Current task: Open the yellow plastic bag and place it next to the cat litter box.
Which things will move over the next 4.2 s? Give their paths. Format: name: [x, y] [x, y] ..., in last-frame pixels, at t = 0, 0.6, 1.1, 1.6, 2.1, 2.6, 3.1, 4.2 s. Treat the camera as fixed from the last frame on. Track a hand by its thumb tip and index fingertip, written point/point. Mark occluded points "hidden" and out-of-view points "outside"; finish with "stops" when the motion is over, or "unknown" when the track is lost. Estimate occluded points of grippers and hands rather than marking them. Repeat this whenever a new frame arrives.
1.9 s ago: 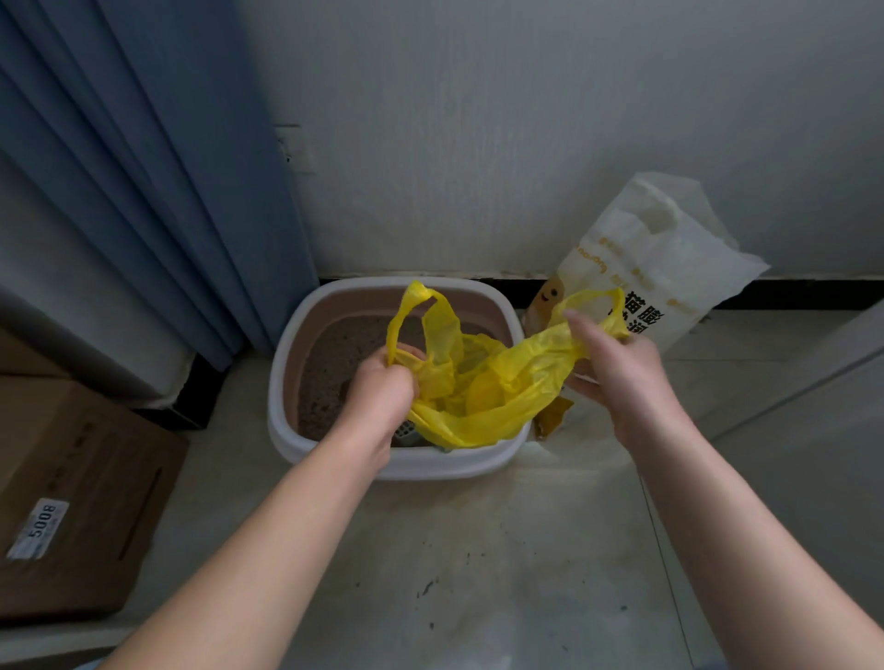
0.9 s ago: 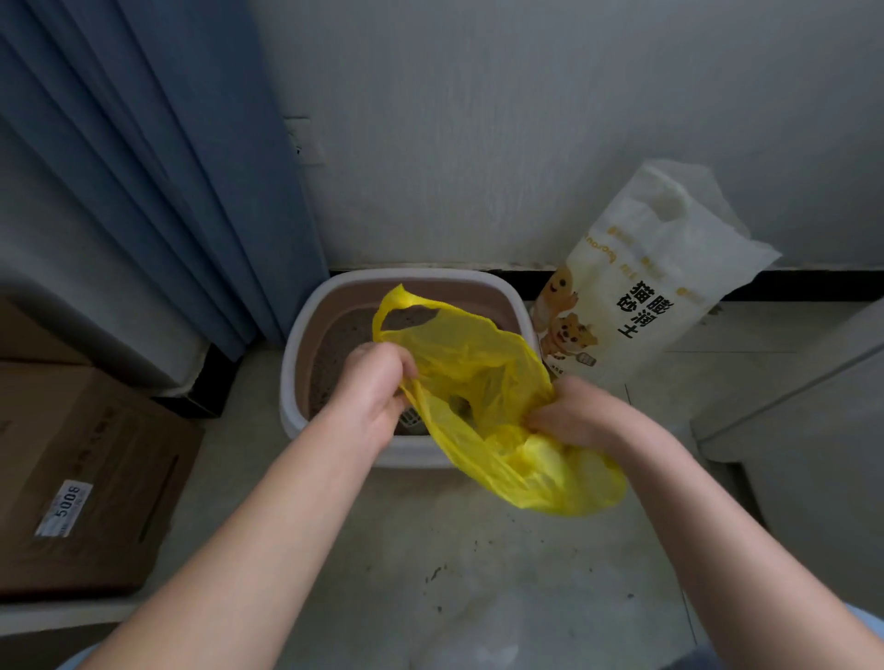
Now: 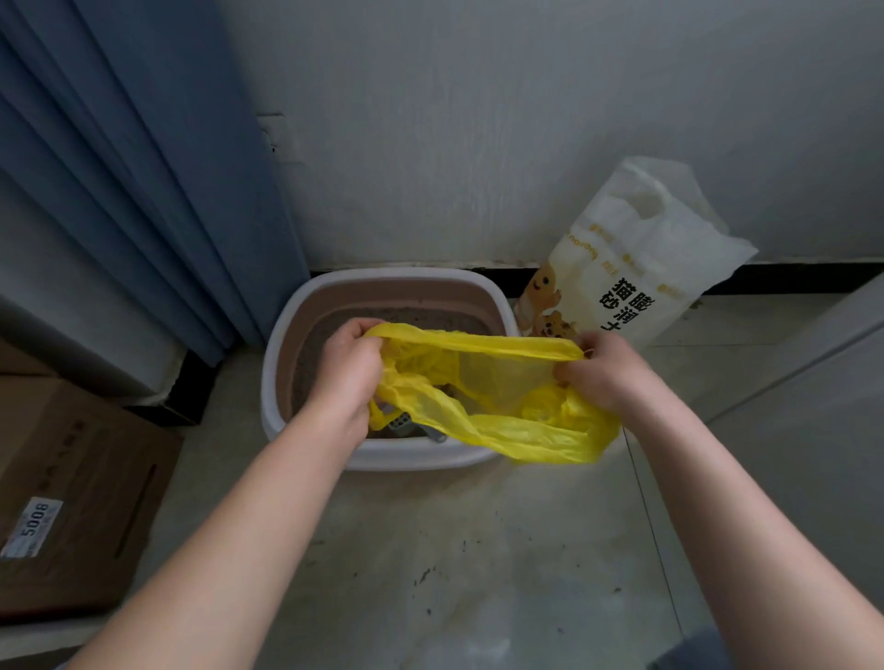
yellow plastic bag: [483, 391] [478, 387] [470, 388] [504, 380] [470, 394] [449, 404] [462, 417] [584, 439]
left hand: [382, 351]/[397, 330] [395, 349]/[401, 344] [391, 341]/[388, 341] [430, 355]/[457, 360] [381, 386]/[396, 399] [392, 391]/[395, 383] [392, 448]/[391, 383] [513, 468]/[506, 394]
right hand: [560, 374]/[555, 363] [575, 377]/[566, 366] [566, 391]/[557, 372] [544, 376]/[573, 327] [563, 375]/[507, 385] [530, 390]/[476, 408] [520, 456]/[519, 377] [629, 472]/[636, 402]

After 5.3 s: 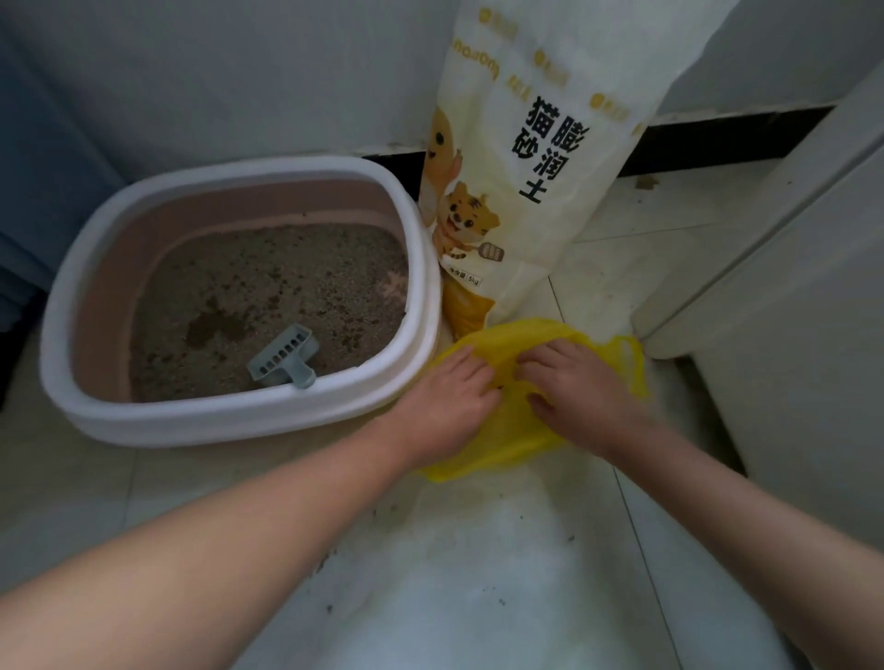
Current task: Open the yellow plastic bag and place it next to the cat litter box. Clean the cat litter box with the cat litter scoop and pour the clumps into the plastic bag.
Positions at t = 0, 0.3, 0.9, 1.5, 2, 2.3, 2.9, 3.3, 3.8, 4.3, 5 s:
gray-blue slotted litter scoop: [285, 356] [285, 356] [285, 356] [285, 356] [285, 356] [285, 356] [285, 356] [285, 356] [270, 356] [265, 352] [259, 329]
left hand: [461, 417]/[473, 404] [473, 437]/[474, 356] [471, 420]/[480, 343] [474, 390]/[470, 365] [366, 232]/[351, 231] [256, 234]/[241, 239] [144, 288]/[125, 294] [172, 380]/[151, 392] [209, 405]/[193, 405] [200, 409]/[181, 405] [193, 404]/[152, 416]
right hand: [534, 401]/[516, 374] [543, 427]/[538, 345] [545, 436]/[552, 341] [519, 352]/[519, 304] [431, 246]/[425, 217] [320, 219]/[345, 226] [209, 284]/[226, 278] [249, 339]/[253, 316] [270, 362]/[293, 351] [289, 347]/[288, 345] [269, 310]/[275, 316]

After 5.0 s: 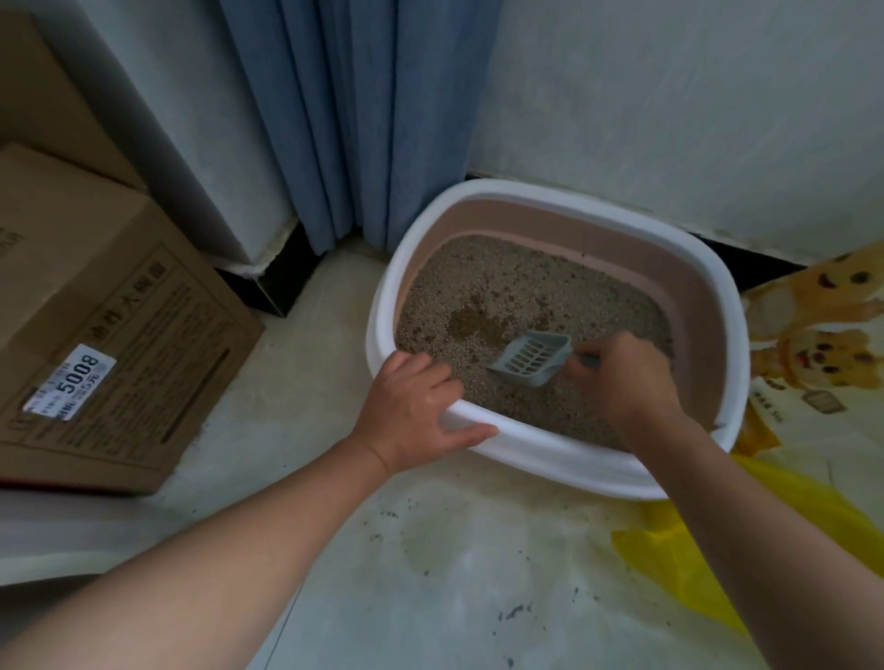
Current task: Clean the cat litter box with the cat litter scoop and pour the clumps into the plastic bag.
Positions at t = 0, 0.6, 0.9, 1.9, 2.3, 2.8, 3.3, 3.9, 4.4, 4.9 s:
gray-blue slotted litter scoop: [536, 359] [506, 346] [504, 329] [443, 302] [467, 311] [456, 326] [467, 316] [473, 314] [546, 315] [736, 424]
left hand: [489, 416]/[441, 403] [490, 416]/[441, 403] [490, 416]/[441, 404] [493, 414]/[442, 402] [493, 414]/[441, 402] [492, 415]/[441, 402] [492, 414]/[440, 401] [490, 415]/[439, 402] [488, 419]/[441, 404] [608, 466]/[572, 448]
right hand: [577, 357]/[570, 361] [536, 354]/[536, 348] [548, 346]/[539, 341] [482, 321]/[475, 323] [510, 332]/[502, 326] [503, 344]/[495, 343] [513, 341]/[504, 339] [523, 342]/[515, 340] [616, 363]/[602, 352] [826, 508]/[809, 486]

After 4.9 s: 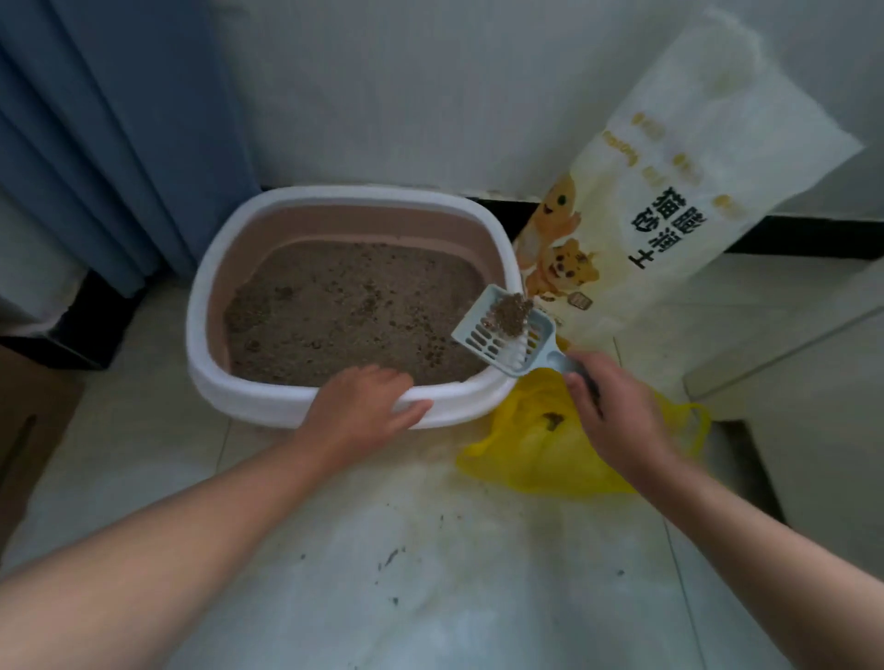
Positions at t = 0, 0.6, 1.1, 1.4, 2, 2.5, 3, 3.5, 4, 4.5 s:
gray-blue slotted litter scoop: [511, 334] [590, 448] [587, 433] [586, 402] [468, 330] [453, 350] [413, 329] [372, 313] [366, 306] [380, 318]
left hand: [421, 399]/[396, 397] [422, 398]/[396, 398] [422, 399]/[398, 398] [423, 399]/[399, 398] [394, 395]/[366, 393] [381, 395]/[349, 396] stops
right hand: [569, 372]/[563, 362] [643, 470]/[651, 491] [640, 454]/[650, 490] [646, 429]/[655, 467] [505, 334]/[512, 330] [473, 332]/[496, 329] [432, 325]/[446, 320] [401, 318]/[409, 319] [408, 317]/[416, 321] [425, 321]/[432, 322]

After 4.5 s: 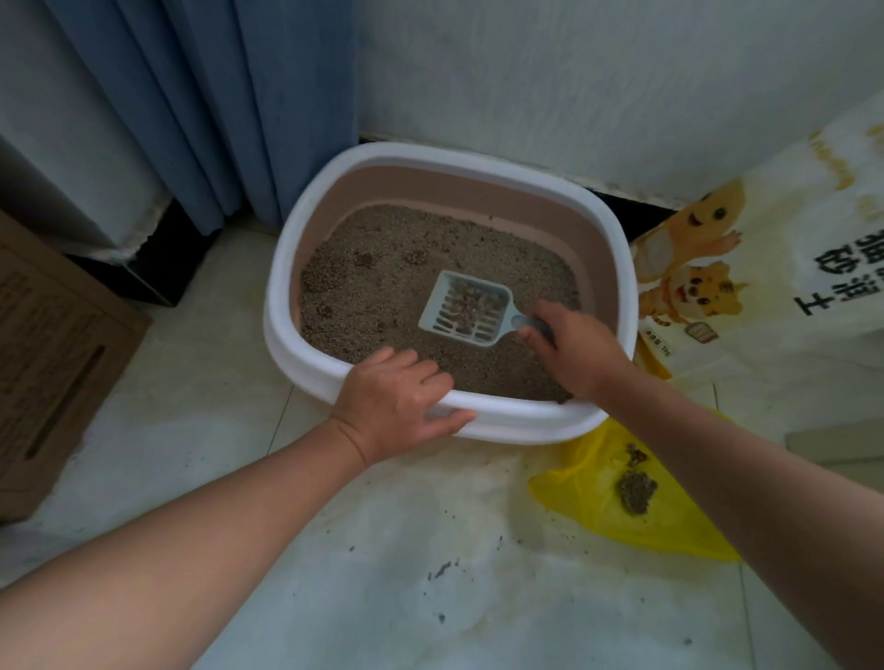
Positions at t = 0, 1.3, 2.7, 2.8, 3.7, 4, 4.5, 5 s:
gray-blue slotted litter scoop: [472, 309] [625, 351] [679, 466] [692, 456] [536, 316] [500, 290] [416, 257] [376, 252]
right hand: [523, 324]/[528, 325] [677, 394]/[689, 416] [744, 490]/[755, 538] [753, 484]/[764, 532] [583, 310]/[588, 311] [535, 274]/[537, 272] [438, 248]/[437, 242] [399, 256]/[400, 242]

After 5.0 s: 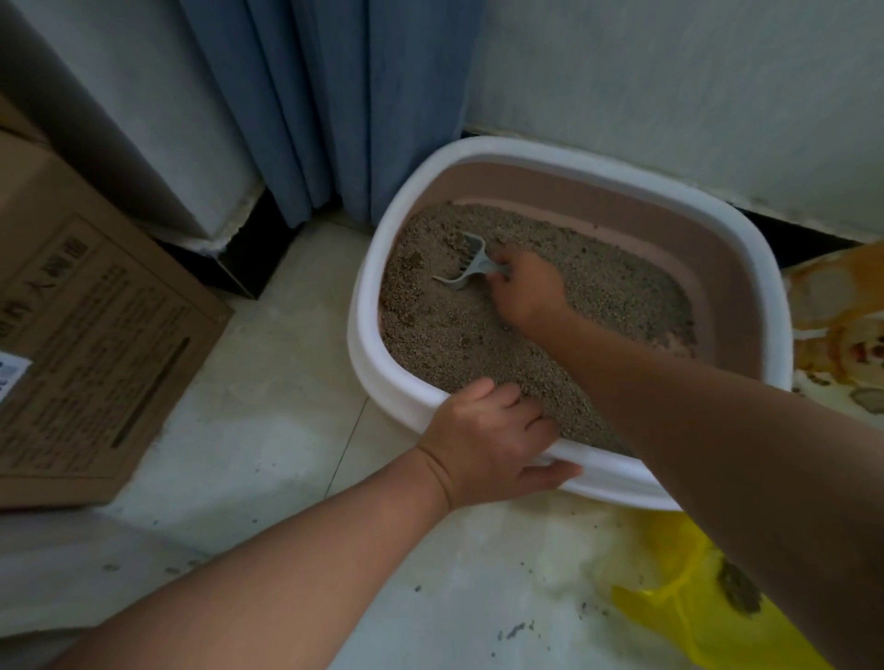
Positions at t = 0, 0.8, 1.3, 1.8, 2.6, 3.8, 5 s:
gray-blue slotted litter scoop: [467, 260] [505, 235] [569, 283] [548, 296] [579, 287] [814, 573] [745, 423]
right hand: [493, 267]/[494, 251] [566, 273]/[558, 255] [624, 330]/[622, 310] [604, 341]/[599, 319] [643, 337]/[641, 308] outside [846, 476]/[829, 518]

